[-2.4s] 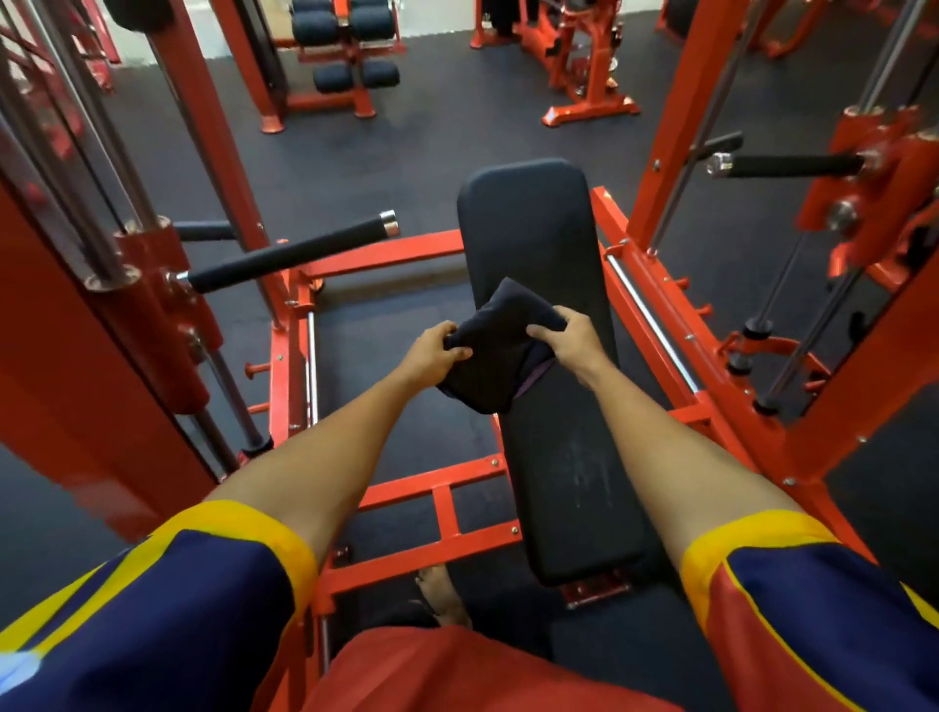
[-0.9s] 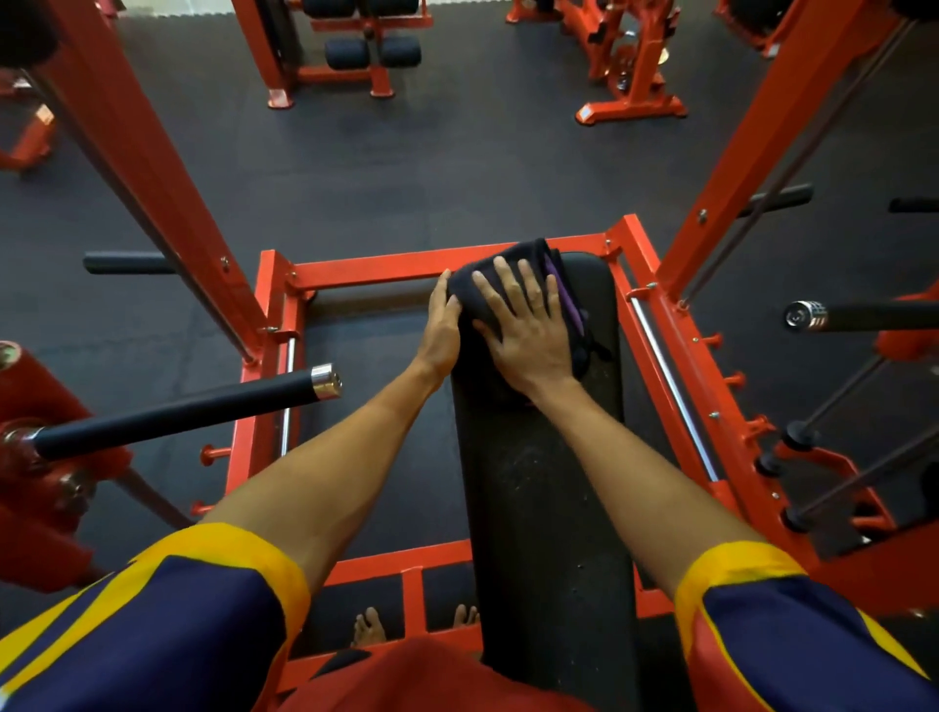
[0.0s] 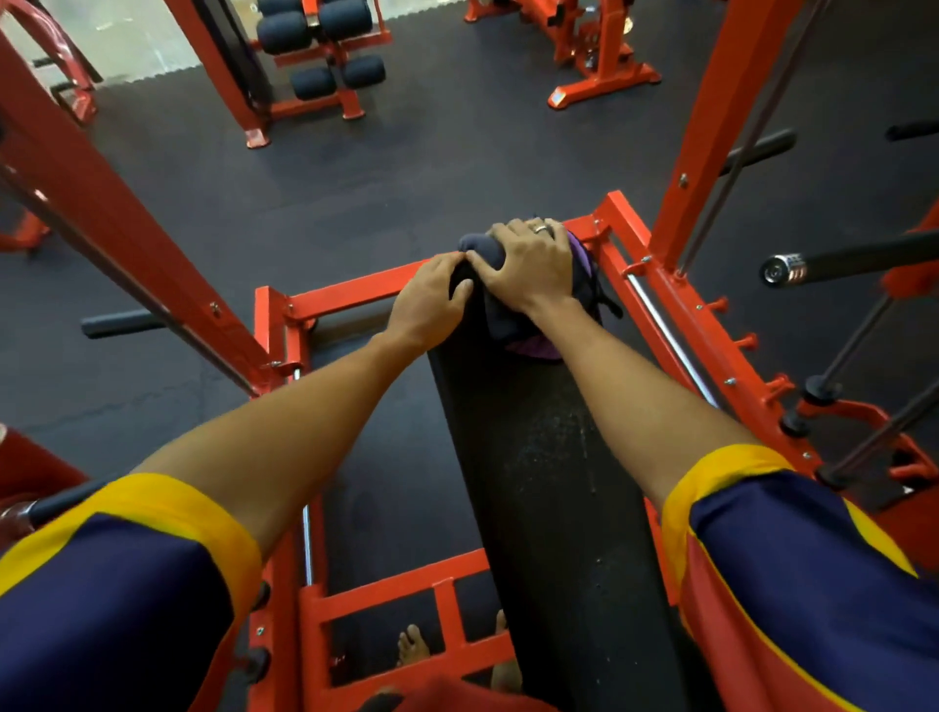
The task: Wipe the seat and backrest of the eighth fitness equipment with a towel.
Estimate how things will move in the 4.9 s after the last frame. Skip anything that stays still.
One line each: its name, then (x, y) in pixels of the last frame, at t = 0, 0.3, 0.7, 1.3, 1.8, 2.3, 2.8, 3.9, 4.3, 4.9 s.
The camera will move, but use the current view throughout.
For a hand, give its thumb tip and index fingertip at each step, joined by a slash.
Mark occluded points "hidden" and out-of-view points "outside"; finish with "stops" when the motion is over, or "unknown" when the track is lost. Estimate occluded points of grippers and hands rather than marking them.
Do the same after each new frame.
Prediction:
dark gray and purple towel: (534, 294) (552, 293) (561, 317) (543, 320) (544, 366) (571, 344) (580, 354) (514, 432) (479, 415) (490, 465)
left hand: (467, 282)/(461, 255) (493, 271)/(493, 243) (499, 274)/(501, 243) (500, 285)/(522, 245) (507, 309)/(542, 286) (527, 325)/(559, 286) (529, 323)/(562, 284) (500, 338)/(535, 307) (494, 341)/(530, 310) (489, 357)/(523, 327)
right hand: (474, 254)/(497, 241) (525, 230)/(552, 229) (576, 258)/(607, 254) (519, 289)/(564, 271) (516, 341)/(562, 321) (588, 305)/(612, 307) (557, 321)/(600, 319) (505, 421)/(551, 406) (439, 400)/(509, 395) (451, 466)/(507, 442)

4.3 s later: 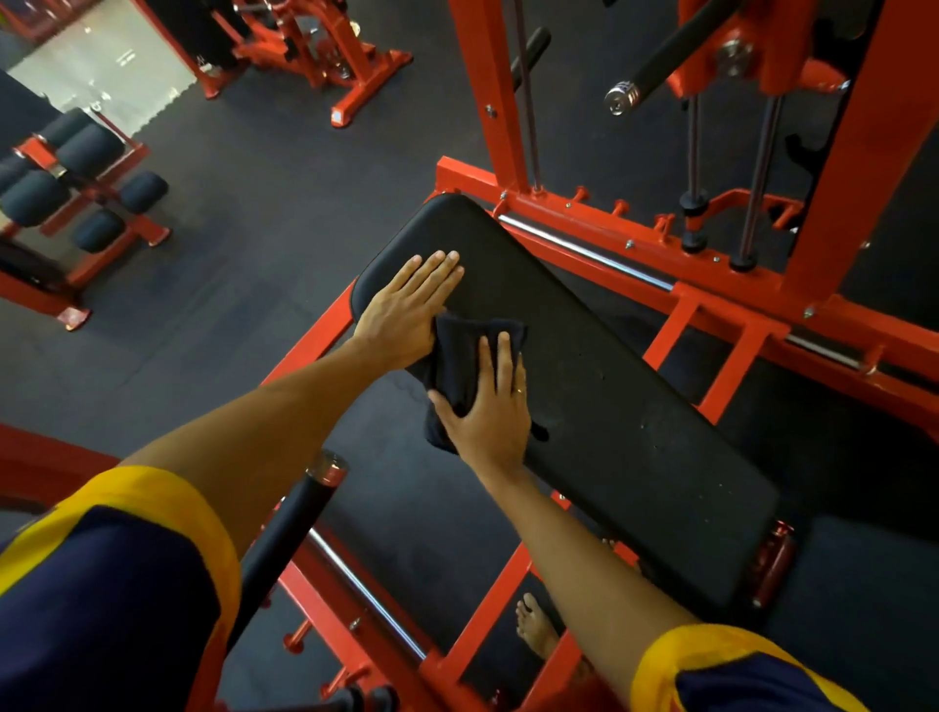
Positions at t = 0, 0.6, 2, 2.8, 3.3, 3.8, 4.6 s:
dark gray and purple towel: (475, 379) (512, 415) (565, 339) (612, 376) (610, 421) (586, 464) (558, 427)
left hand: (443, 311)/(454, 265) (449, 325)/(459, 283) (539, 324)/(538, 277) (541, 325)/(541, 276) (526, 341)/(531, 301) (524, 352)/(536, 308) (524, 352)/(535, 308)
right hand: (434, 390)/(487, 345) (481, 441)/(512, 386) (557, 307)/(581, 286) (614, 350)/(631, 348) (590, 405)/(616, 369) (557, 460)/(604, 423) (533, 430)/(556, 385)

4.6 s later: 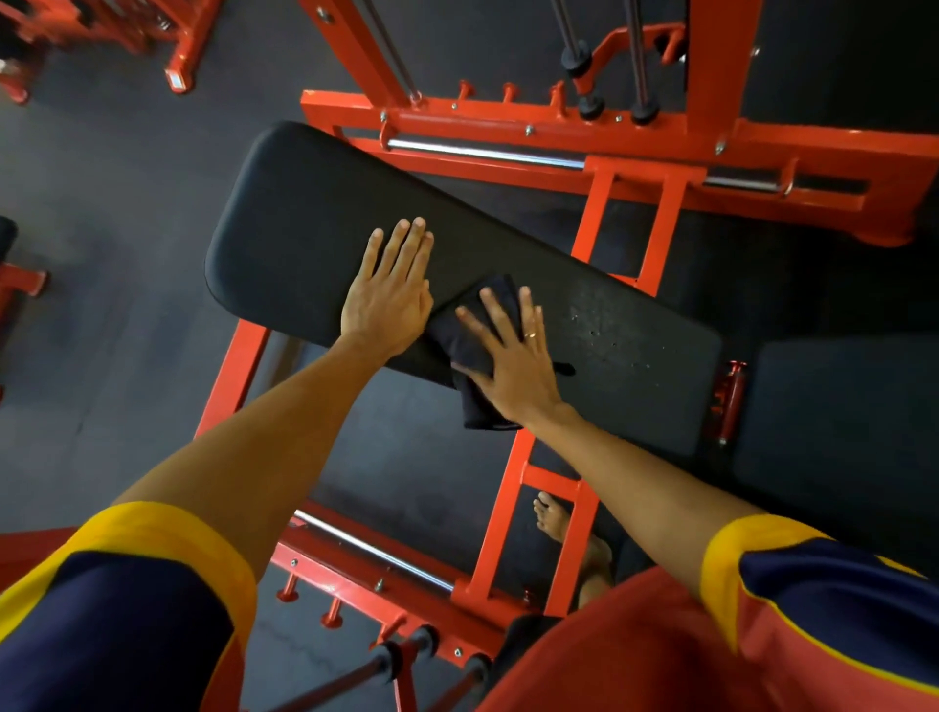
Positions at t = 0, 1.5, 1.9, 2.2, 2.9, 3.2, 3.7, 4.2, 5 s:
dark gray and purple towel: (484, 346) (599, 300) (619, 302) (586, 280) (594, 367) (586, 365) (572, 389) (603, 393) (673, 388)
left hand: (423, 281)/(419, 230) (538, 275)/(527, 229) (539, 277)/(529, 229) (538, 274)/(527, 229) (531, 286)/(525, 241) (531, 337)/(534, 293) (534, 342)/(537, 296) (529, 342)/(533, 298) (568, 324)/(561, 287)
right hand: (461, 358)/(469, 304) (582, 254)/(597, 265) (612, 260)/(624, 278) (559, 272)/(584, 249) (572, 389)/(592, 336) (560, 372)/(580, 329) (527, 418)/(563, 363) (566, 419)/(587, 374) (657, 364)/(684, 348)

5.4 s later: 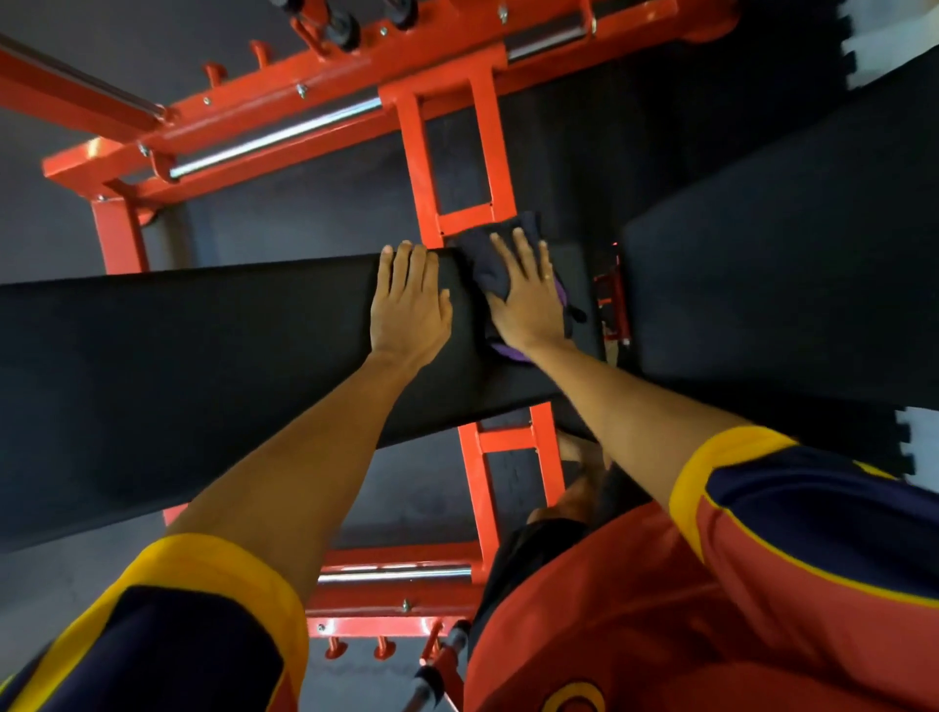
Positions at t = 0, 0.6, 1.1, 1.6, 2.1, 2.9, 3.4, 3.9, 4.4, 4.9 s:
dark gray and purple towel: (511, 285) (529, 275) (539, 269) (545, 263) (572, 273) (574, 274) (559, 296) (563, 330) (582, 325) (570, 354)
left hand: (438, 293)/(420, 258) (446, 284)/(425, 245) (446, 283)/(425, 246) (447, 282)/(431, 241) (504, 294)/(488, 249) (509, 298)/(490, 246) (508, 298)/(490, 248) (506, 300)/(487, 249) (511, 296)/(492, 246) (529, 329)/(535, 290)
right hand: (487, 285)/(502, 241) (497, 248)/(518, 236) (512, 229)/(531, 229) (533, 240)/(556, 229) (559, 271)/(589, 240) (550, 271)/(590, 258) (520, 307)/(569, 280) (537, 341)/(575, 313) (556, 332)/(605, 324) (540, 370)/(586, 346)

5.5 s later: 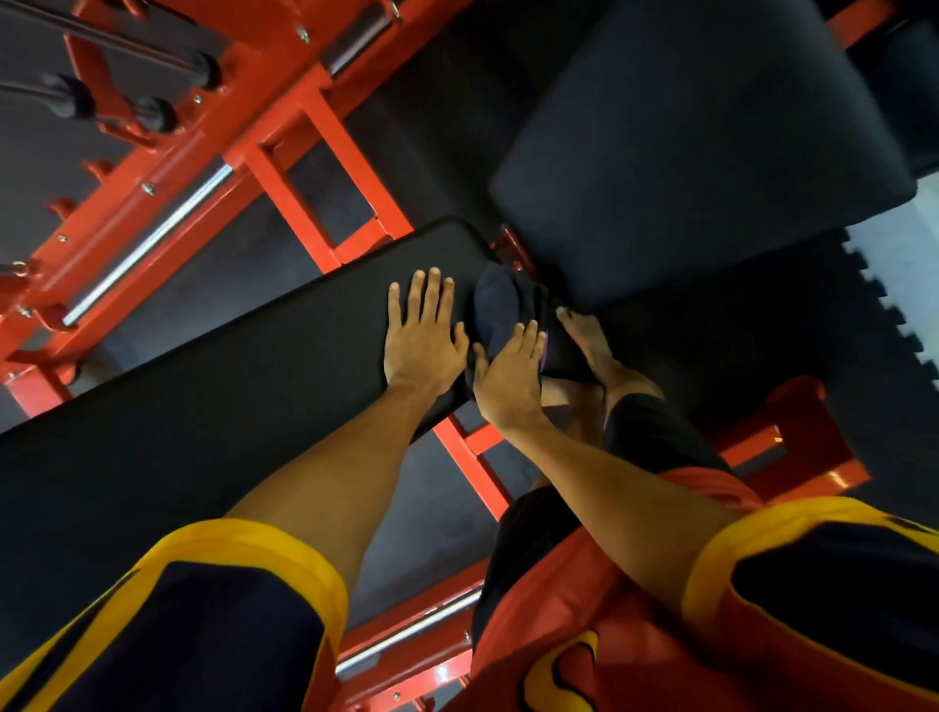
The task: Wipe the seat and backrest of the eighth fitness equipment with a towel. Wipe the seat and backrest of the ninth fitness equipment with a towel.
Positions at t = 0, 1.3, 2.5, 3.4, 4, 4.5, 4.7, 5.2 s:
dark gray and purple towel: (511, 323) (522, 320) (601, 299) outside outside hidden hidden hidden
left hand: (456, 324)/(439, 281) (450, 324)/(429, 281) (563, 290)/(585, 247) outside outside unknown
right hand: (481, 346)/(528, 327) (510, 336)/(538, 316) (627, 324)/(613, 237) outside outside unknown

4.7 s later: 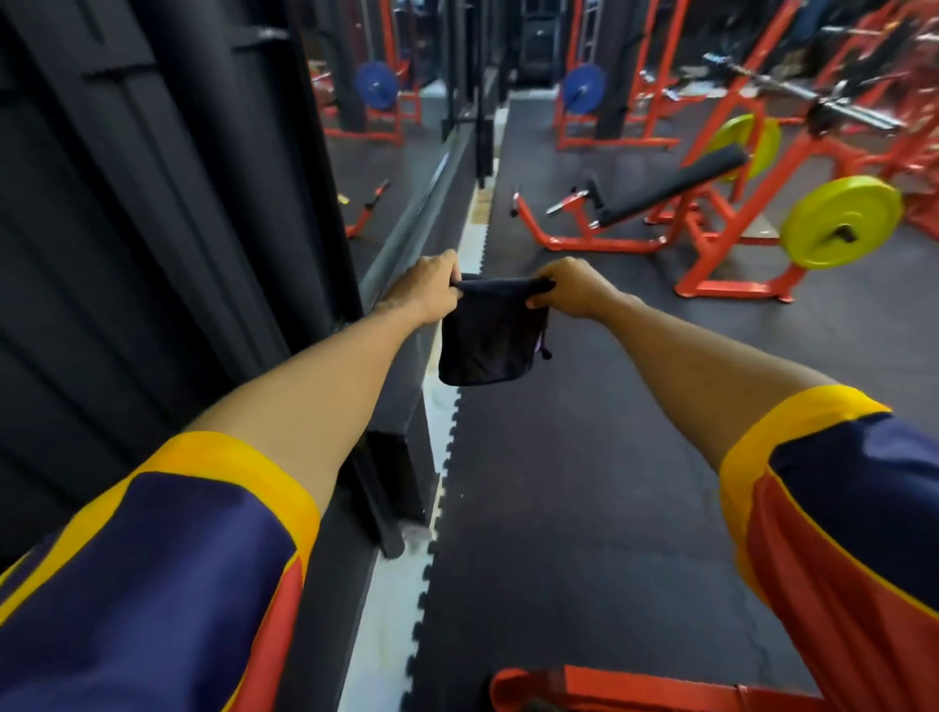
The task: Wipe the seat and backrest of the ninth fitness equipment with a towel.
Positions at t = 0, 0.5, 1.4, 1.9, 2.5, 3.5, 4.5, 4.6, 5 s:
dark gray and purple towel: (493, 332) (554, 254) (725, 150) (873, 150) outside outside hidden hidden hidden
left hand: (455, 291)/(453, 284) (531, 198)/(531, 188) (717, 103)/(735, 87) (875, 102)/(893, 97) outside outside unknown
right hand: (532, 307)/(541, 301) (597, 230)/(602, 222) (764, 133)/(787, 117) (922, 138)/outside outside outside unknown

